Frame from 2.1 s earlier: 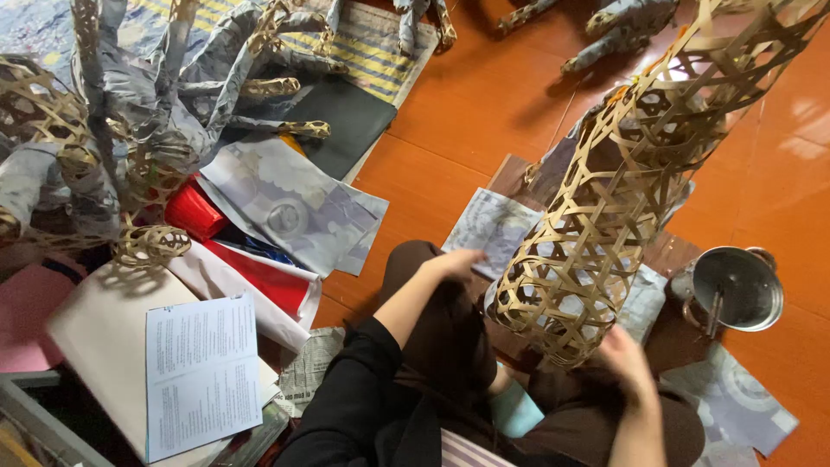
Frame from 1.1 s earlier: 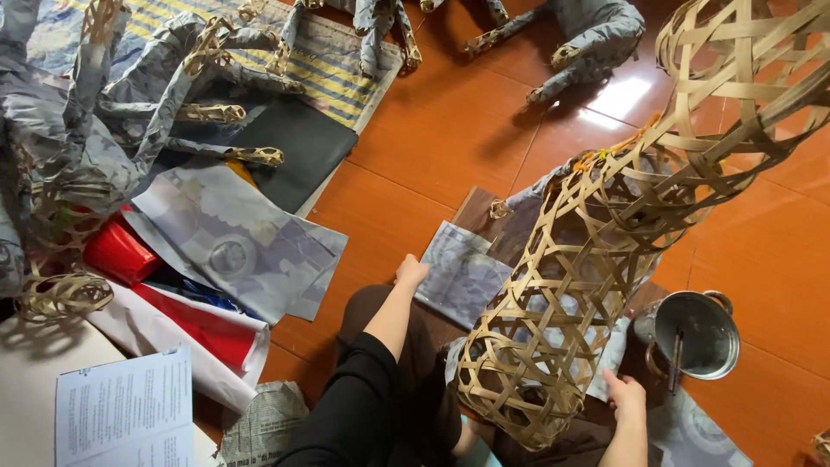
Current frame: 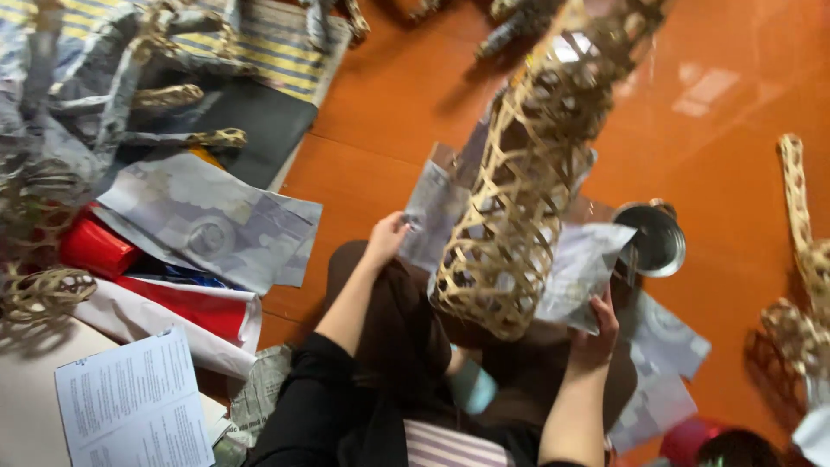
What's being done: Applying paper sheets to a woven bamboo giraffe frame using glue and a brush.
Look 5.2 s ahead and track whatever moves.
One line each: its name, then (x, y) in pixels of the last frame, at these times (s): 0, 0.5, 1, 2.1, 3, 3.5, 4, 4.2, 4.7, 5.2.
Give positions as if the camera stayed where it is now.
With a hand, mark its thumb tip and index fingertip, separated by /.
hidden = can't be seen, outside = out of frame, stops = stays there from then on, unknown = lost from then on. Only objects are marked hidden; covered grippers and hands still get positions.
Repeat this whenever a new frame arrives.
woven bamboo giraffe frame: (529, 182) (529, 182) (529, 182) (529, 182) (540, 164) (552, 146) (541, 156) (537, 143) (546, 149) (542, 143)
grey printed paper sheet: (434, 218) (429, 207) (430, 222) (449, 248) (473, 232) (518, 214) (504, 226) (494, 221) (500, 215) (494, 208)
grey printed paper sheet: (580, 272) (606, 276) (609, 283) (579, 280) (557, 252) (566, 251) (538, 256) (529, 240) (538, 244) (533, 234)
left hand: (411, 225)/(410, 217) (398, 245)/(405, 232) (457, 226)/(461, 201) (483, 233)/(506, 191) (475, 219)/(484, 202) (517, 243)/(515, 202) (518, 261)/(516, 208) (513, 260)/(510, 209) (506, 239)/(514, 208) (504, 234)/(492, 186)
right hand: (595, 300)/(597, 269) (608, 326)/(616, 287) (615, 352)/(621, 312) (562, 294)/(568, 260) (551, 257)/(560, 230) (554, 260)/(562, 223) (532, 264)/(543, 213) (517, 264)/(527, 216) (514, 262)/(524, 212) (512, 255)/(516, 209)

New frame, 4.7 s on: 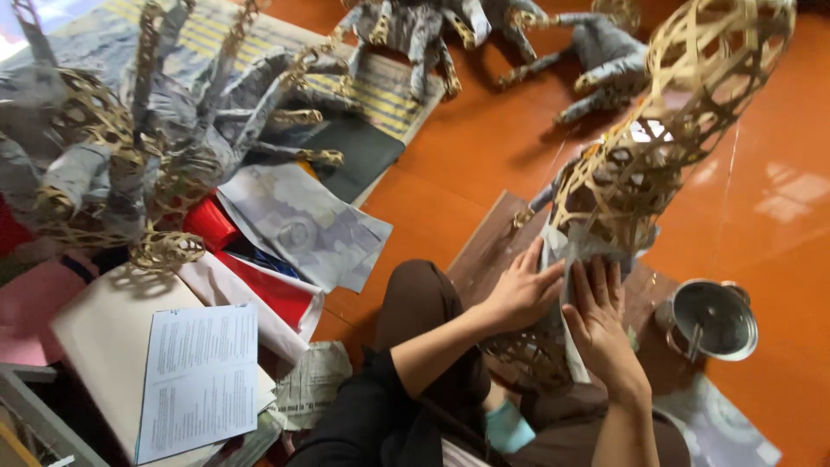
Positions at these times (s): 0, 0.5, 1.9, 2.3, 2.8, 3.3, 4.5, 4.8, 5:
grey printed paper sheet: (555, 266) (550, 257) (536, 248) (504, 315) (504, 314) (507, 307) (507, 308) stops
grey printed paper sheet: (590, 292) (586, 281) (576, 273) (578, 279) (579, 284) (576, 275) (582, 279) stops
left hand: (558, 290)/(569, 262) (556, 283)/(551, 236) (539, 271)/(531, 230) (562, 249)/(541, 200) (556, 245)/(553, 210) (555, 247)/(549, 212) (566, 250)/(543, 204) (565, 247)/(566, 223) (567, 247)/(565, 215)
right hand: (564, 308)/(580, 264) (563, 300)/(572, 260) (547, 295)/(560, 252) (535, 299)/(548, 263) (528, 299)/(548, 254) (527, 310)/(539, 282) (521, 313)/(522, 282) stops

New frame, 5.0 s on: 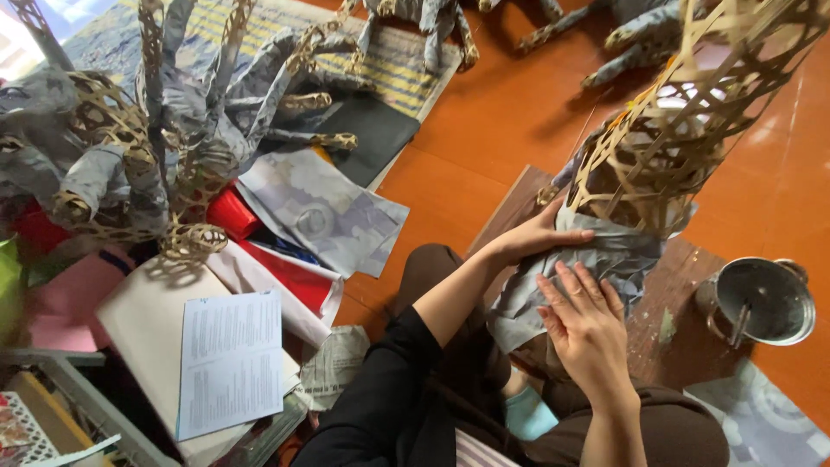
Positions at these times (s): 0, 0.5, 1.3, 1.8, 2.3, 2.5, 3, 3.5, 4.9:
woven bamboo giraffe frame: (625, 195) (630, 190) (633, 192) (630, 192) (575, 157) (562, 148) (490, 122) (375, 148) (352, 199)
grey printed paper sheet: (521, 305) (519, 300) (523, 300) (519, 303) (531, 280) (531, 274) (523, 241) (462, 225) (470, 261)
grey printed paper sheet: (599, 272) (601, 270) (603, 267) (601, 271) (587, 252) (581, 245) (566, 210) (482, 170) (480, 210)
left hand: (589, 234)/(589, 198) (585, 235)/(584, 202) (591, 233)/(591, 204) (584, 236)/(585, 206) (550, 205)/(554, 187) (542, 199)/(542, 186) (494, 174)/(499, 160) (408, 187)/(417, 169) (405, 235)/(384, 218)
right hand: (539, 308)/(539, 276) (535, 308)/(537, 277) (544, 307)/(550, 277) (543, 311)/(549, 285) (563, 335)/(567, 312) (587, 332)/(594, 317) (608, 327)/(615, 318) (537, 305)/(551, 292) (535, 290)/(552, 281)

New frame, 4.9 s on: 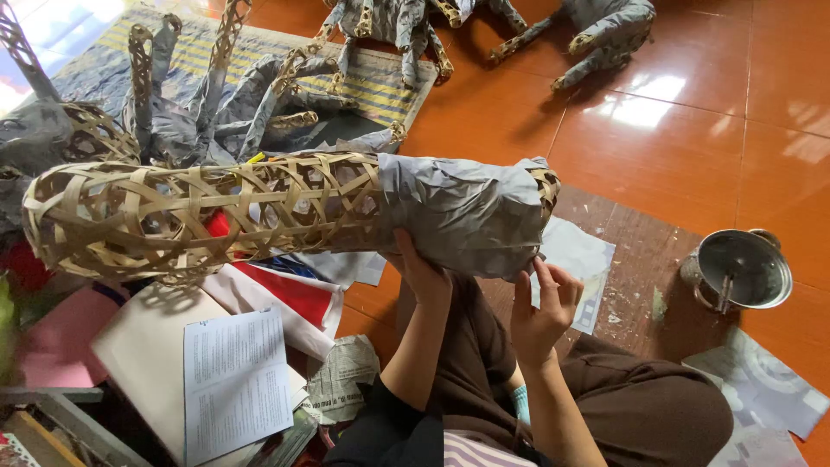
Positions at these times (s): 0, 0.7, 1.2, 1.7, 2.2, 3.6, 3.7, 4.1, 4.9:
woven bamboo giraffe frame: (344, 205) (348, 204) (351, 205) (357, 204) (362, 204) (368, 202) (367, 201) (355, 206) (349, 207)
grey printed paper sheet: (460, 253) (467, 255) (466, 258) (467, 262) (471, 252) (474, 262) (474, 267) (459, 271) (454, 272)
grey printed paper sheet: (464, 204) (469, 205) (470, 209) (473, 214) (474, 207) (483, 211) (482, 213) (464, 219) (459, 226)
left hand: (397, 233)/(376, 221) (402, 233)/(381, 222) (403, 234)/(379, 222) (403, 235)/(383, 223) (410, 230)/(382, 225) (411, 239)/(391, 226) (407, 240)/(391, 227) (392, 241)/(400, 217) (391, 245)/(392, 222)
right hand: (522, 270)/(537, 260) (526, 274)/(537, 259) (532, 273)/(540, 260) (534, 272)/(543, 269) (537, 272)/(566, 246) (547, 277)/(552, 254) (543, 281)/(553, 255) (536, 292)/(549, 264) (529, 301)/(531, 284)

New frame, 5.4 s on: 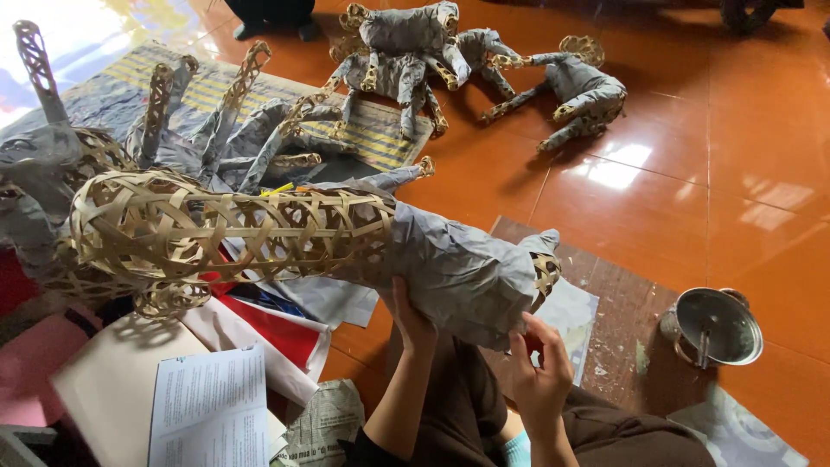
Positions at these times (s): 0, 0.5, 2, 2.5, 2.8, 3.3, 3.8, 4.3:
woven bamboo giraffe frame: (361, 239) (361, 240) (385, 238) (385, 238) (371, 225) (533, 225) (569, 228) (571, 273)
grey printed paper sheet: (467, 266) (468, 265) (479, 277) (481, 278) (465, 269) (614, 317) (658, 275) (669, 310)
left hand: (396, 280)/(380, 258) (397, 281)/(378, 261) (413, 286)/(384, 262) (408, 285)/(388, 262) (393, 277)/(402, 255) (513, 285)/(497, 255) (452, 304)/(445, 290) (477, 326)/(473, 317)
right hand: (516, 333)/(529, 317) (518, 330)/(539, 309) (527, 334)/(529, 329) (514, 353)/(510, 349) (569, 333)/(572, 315) (593, 390)/(555, 350) (584, 364)/(592, 353) (600, 379)/(606, 374)

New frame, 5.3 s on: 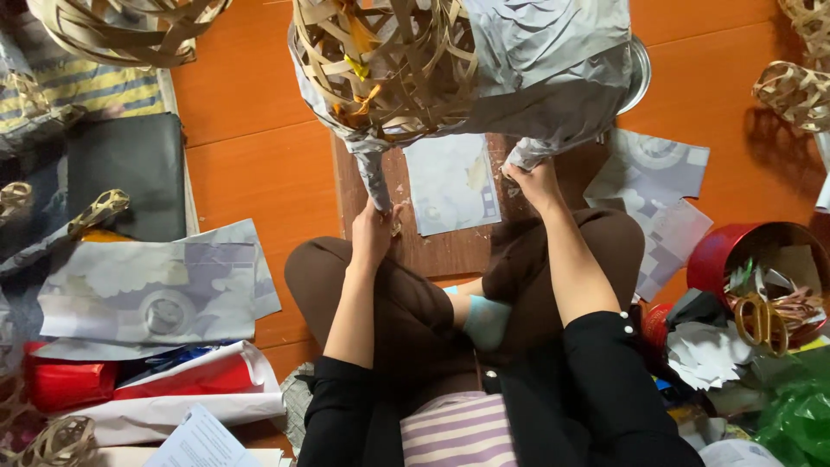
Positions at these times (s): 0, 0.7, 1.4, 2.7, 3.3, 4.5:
woven bamboo giraffe frame: (434, 71) (430, 84) (419, 73) outside outside hidden
grey printed paper sheet: (551, 45) (545, 68) (525, 57) hidden hidden hidden
left hand: (399, 206)/(386, 200) (390, 206)/(366, 181) (382, 221)/(367, 205) (435, 217)/(419, 189) (377, 241)/(367, 231) (401, 210)/(396, 208)
right hand: (507, 164)/(515, 152) (509, 173)/(523, 148) (503, 176)/(517, 163) (520, 179)/(515, 175) (741, 44)/(709, 51) outside

